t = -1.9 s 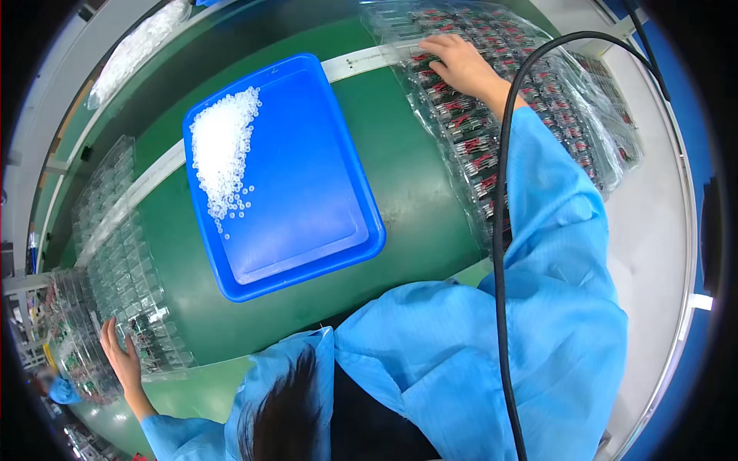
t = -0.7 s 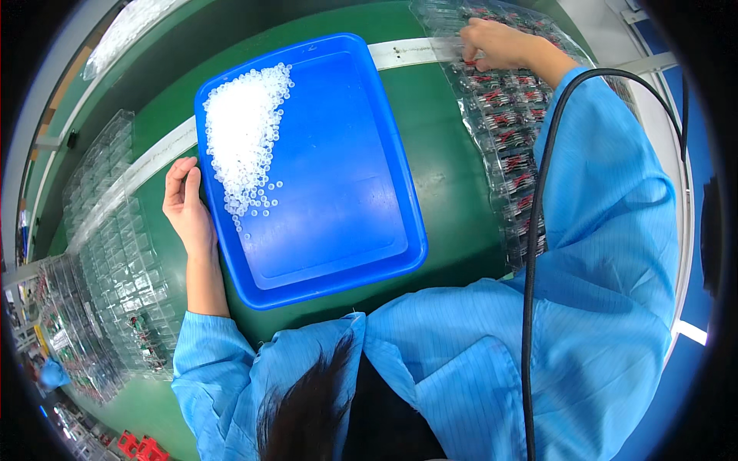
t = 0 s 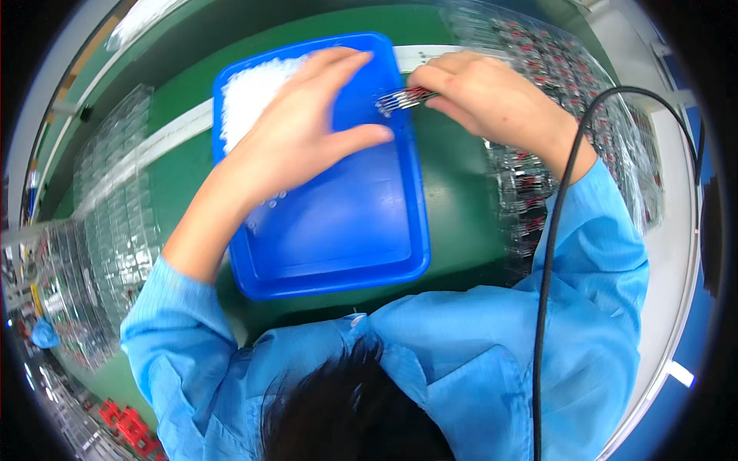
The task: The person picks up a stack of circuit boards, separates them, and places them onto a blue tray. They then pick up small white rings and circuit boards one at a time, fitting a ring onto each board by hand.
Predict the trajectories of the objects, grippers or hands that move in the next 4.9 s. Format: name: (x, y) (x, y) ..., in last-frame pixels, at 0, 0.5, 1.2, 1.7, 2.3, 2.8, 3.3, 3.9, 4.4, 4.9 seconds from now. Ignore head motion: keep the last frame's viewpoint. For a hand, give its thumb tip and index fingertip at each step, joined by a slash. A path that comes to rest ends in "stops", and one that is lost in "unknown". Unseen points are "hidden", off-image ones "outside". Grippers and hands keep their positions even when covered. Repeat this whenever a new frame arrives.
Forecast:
stack of green circuit boards with wires: (408, 98) (318, 92) (316, 115) (313, 142) (307, 205) (296, 83) (353, 78) (319, 104) stops
left hand: (377, 128)/(368, 60) (319, 114)/(319, 109) (310, 129)/(305, 127) (307, 158)/(300, 156) (291, 239)/(289, 226) (275, 71)/(308, 60) (332, 91)/(344, 75) (255, 170)/(256, 157) (271, 202)/(263, 197) (277, 149)/(276, 144)
right hand: (433, 104)/(425, 84) (326, 99)/(327, 86) (318, 122)/(336, 117) (316, 148)/(330, 145) (315, 226)/(322, 206) (316, 51)/(299, 57) (422, 0)/outside (329, 108)/(329, 101) (285, 189)/(280, 183) (319, 70)/(319, 62)

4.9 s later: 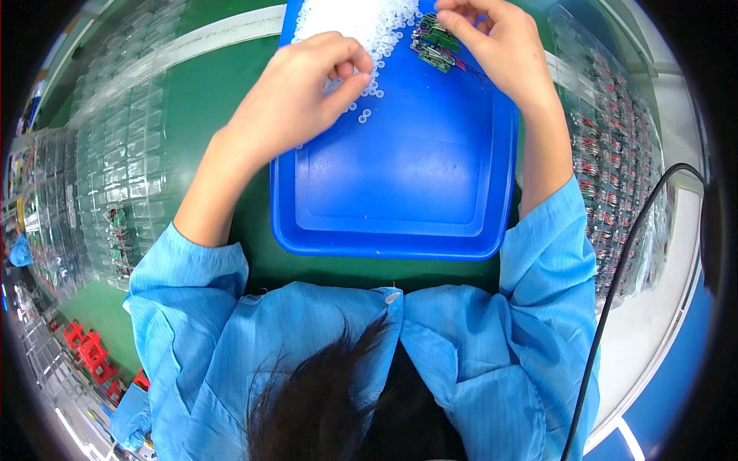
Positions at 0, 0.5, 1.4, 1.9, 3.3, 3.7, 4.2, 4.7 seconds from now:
stack of green circuit boards with wires: (436, 43) (425, 31) (423, 24) stops
small green circuit board: hidden hidden hidden (433, 46) (443, 35) (448, 42) (451, 32) (450, 31)
left hand: (365, 77)/(367, 71) (376, 100)/(383, 88) (397, 31)/(411, 21) (399, 43)/(401, 46) (396, 35)/(411, 26) (403, 35)/(411, 19) (392, 30)/(402, 20) (387, 20)/(401, 14)
right hand: (441, 15)/(441, 7) (431, 53)/(432, 42) (441, 53)/(436, 43) (445, 45)/(430, 20) (434, 35)/(440, 37) (420, 31)/(425, 33) (430, 26)/(436, 29) (435, 31)/(439, 36)

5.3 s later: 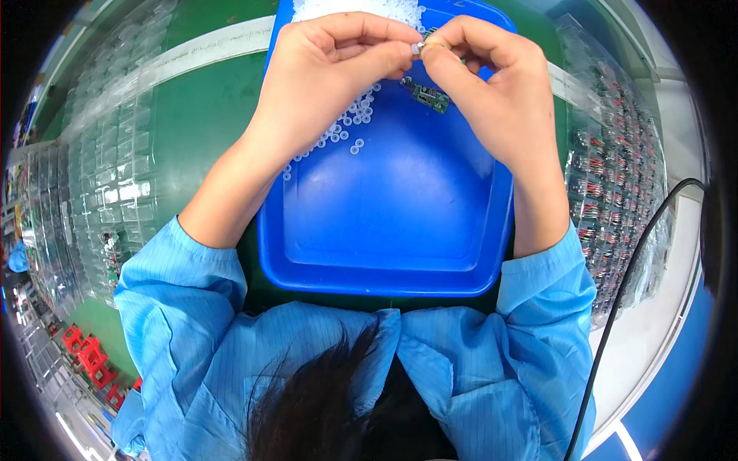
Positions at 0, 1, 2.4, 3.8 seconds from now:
small green circuit board: (454, 55) (453, 69) (439, 43) (431, 179)
small white ring: (415, 48) (419, 50) (412, 42) (403, 191)
left hand: (404, 53)/(414, 36) (411, 58)/(418, 44) (425, 58)/(436, 44) (352, 151)/(358, 141)
right hand: (429, 53)/(433, 58) (438, 56)/(439, 47) (437, 48)/(436, 41) (429, 90)/(428, 64)

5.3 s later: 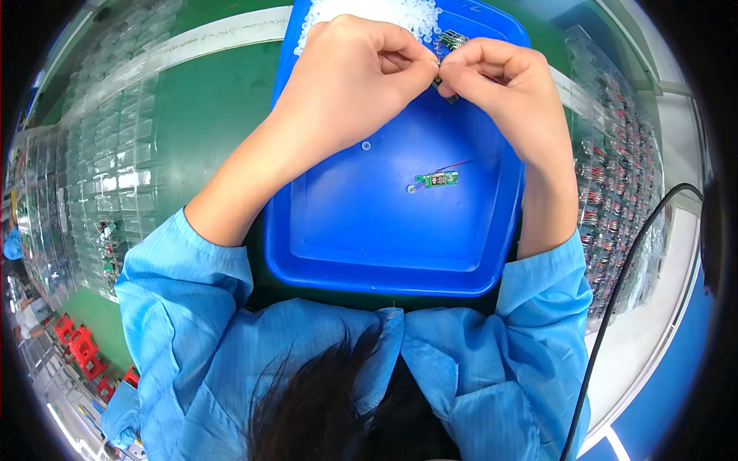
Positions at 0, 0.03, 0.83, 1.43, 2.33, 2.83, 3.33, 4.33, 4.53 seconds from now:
small green circuit board: (475, 75) (483, 78) (492, 69) (477, 74) (453, 134) (441, 169) stops
small green circuit board: (447, 93) (447, 93) (447, 93) (447, 93) (447, 93) (433, 74) (441, 80) (492, 70) (486, 71)
small white ring: hidden hidden (437, 48) (443, 54) (420, 139) (412, 171) stops
left hand: (426, 72)/(423, 62) (428, 74)/(426, 63) (428, 57)/(436, 39) (430, 64)/(433, 43) (384, 109)/(397, 87) (375, 129)/(386, 121) (414, 84)/(429, 71) (425, 60)/(438, 48) (428, 56)/(437, 43)
right hand: (444, 77)/(442, 75) (446, 75)/(444, 74) (460, 55)/(462, 54) (458, 65)/(458, 57) (441, 134)/(446, 125) (444, 86)/(446, 74) (450, 87)/(452, 74) (465, 58)/(470, 60) (452, 58)/(456, 59)

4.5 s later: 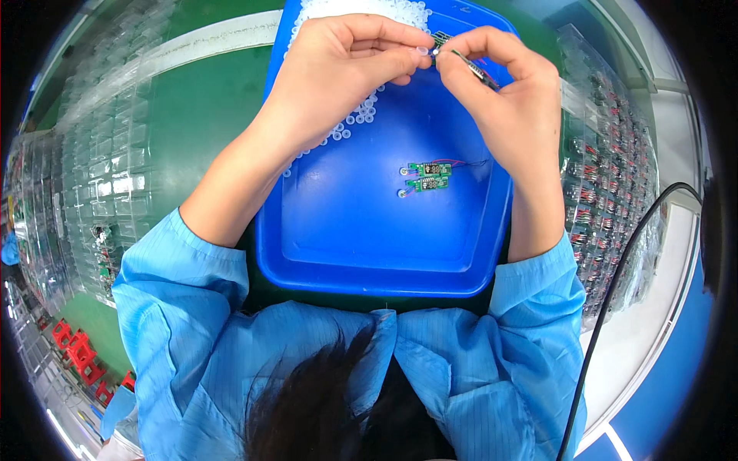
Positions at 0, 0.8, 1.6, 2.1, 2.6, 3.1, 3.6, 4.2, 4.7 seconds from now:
small green circuit board: (476, 71) (476, 73) (473, 69) (476, 71) (439, 151) stops
small green circuit board: (444, 63) (444, 63) (444, 63) (444, 63) (444, 63) (461, 70) (454, 62) (454, 74) (473, 77)
small white ring: (423, 51) (427, 52) (432, 45) (440, 63) (411, 147) stops
left hand: (418, 58)/(428, 44) (419, 58)/(434, 45) (421, 57)/(426, 40) (429, 75)/(440, 58) (363, 110)/(376, 103) (395, 62)/(399, 53) (416, 72)/(429, 70) (422, 67)/(422, 55) (422, 70)/(433, 59)
right hand: (442, 59)/(447, 60) (447, 58)/(454, 53) (444, 55)/(449, 39) (443, 72)/(450, 67) (449, 107)/(454, 98) (453, 71)/(453, 56) (472, 70)/(475, 58) (440, 82)/(432, 66) (451, 66)/(455, 66)

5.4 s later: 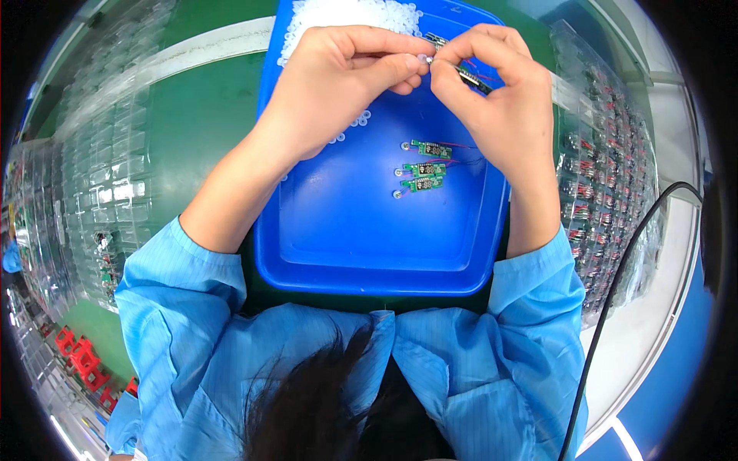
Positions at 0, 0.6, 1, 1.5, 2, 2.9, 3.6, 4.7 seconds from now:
small green circuit board: (468, 77) (468, 78) (467, 61) (453, 106) (441, 141) stops
small green circuit board: hidden hidden hidden hidden hidden (454, 56) (441, 106) (467, 72)
small white ring: (423, 59) (431, 60) (426, 47) (419, 94) (413, 132) stops
left hand: (415, 68)/(428, 51) (415, 69)/(423, 51) (418, 59)/(423, 42) (414, 47)/(419, 31) (359, 126)/(368, 114) (407, 72)/(412, 73) (406, 71)/(404, 69) (411, 64)/(421, 46)
right hand: (441, 69)/(447, 63) (444, 67)/(447, 61) (439, 54)/(450, 40) (444, 65)/(449, 58) (445, 76)/(449, 66) (438, 62)/(441, 51) (429, 77)/(419, 77) (447, 63)/(453, 62)

